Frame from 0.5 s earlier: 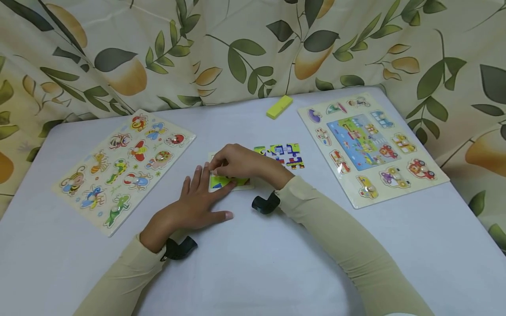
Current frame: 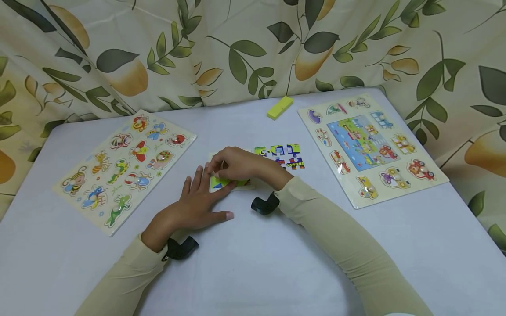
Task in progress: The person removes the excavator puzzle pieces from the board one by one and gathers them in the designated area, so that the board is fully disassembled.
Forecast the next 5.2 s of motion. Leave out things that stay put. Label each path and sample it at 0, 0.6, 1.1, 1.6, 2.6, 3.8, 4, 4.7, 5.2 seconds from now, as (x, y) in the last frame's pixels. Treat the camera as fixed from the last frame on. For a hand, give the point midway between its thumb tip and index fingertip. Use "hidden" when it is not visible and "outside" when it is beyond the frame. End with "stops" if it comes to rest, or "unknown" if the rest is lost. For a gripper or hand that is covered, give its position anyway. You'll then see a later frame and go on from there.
green and blue corner puzzle piece: (217, 183) (217, 182) (217, 183) (219, 179) (243, 177) (263, 182) stops
right hand: (223, 175) (221, 172) (221, 178) (223, 173) (249, 167) (269, 175) (270, 176) (270, 175) (269, 170)

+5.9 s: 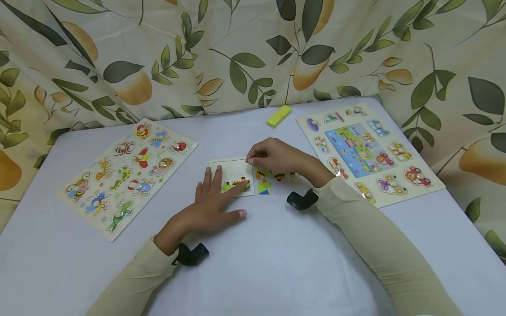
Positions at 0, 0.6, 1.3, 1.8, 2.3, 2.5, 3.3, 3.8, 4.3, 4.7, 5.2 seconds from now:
lime green edge puzzle piece: (229, 186) (229, 186) (229, 186) (229, 186) (230, 187) (231, 187) (230, 186) (230, 184) (234, 180) (242, 178) (256, 176)
right hand: (258, 163) (247, 168) (239, 176) (239, 177) (238, 177) (238, 177) (236, 181) (237, 178) (241, 173) (249, 172) (263, 170)

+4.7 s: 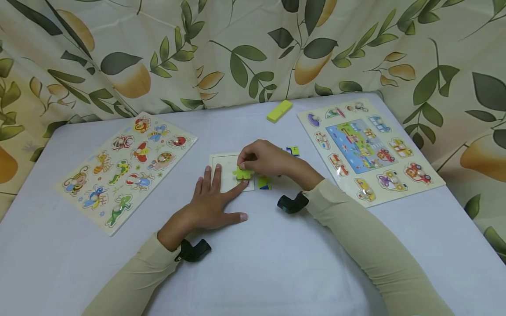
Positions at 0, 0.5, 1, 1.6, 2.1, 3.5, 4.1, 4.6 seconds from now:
lime green edge puzzle piece: (242, 174) (256, 172) (271, 174) (280, 181) stops
right hand: (250, 168) (263, 166) (276, 168) (284, 174) (285, 176) (285, 174) (267, 170) (258, 165)

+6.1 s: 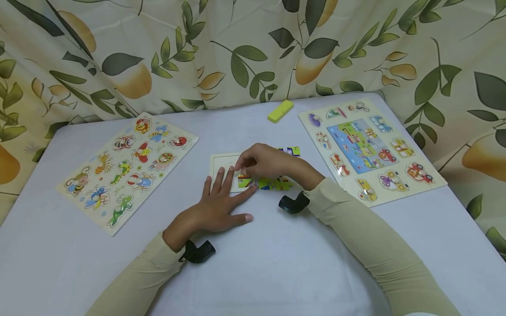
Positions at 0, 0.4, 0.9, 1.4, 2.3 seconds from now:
green puzzle piece with red-orange stripe: (244, 181) (244, 180) (255, 173) (272, 170) (295, 175)
right hand: (250, 173) (251, 177) (262, 168) (279, 164) (302, 167)

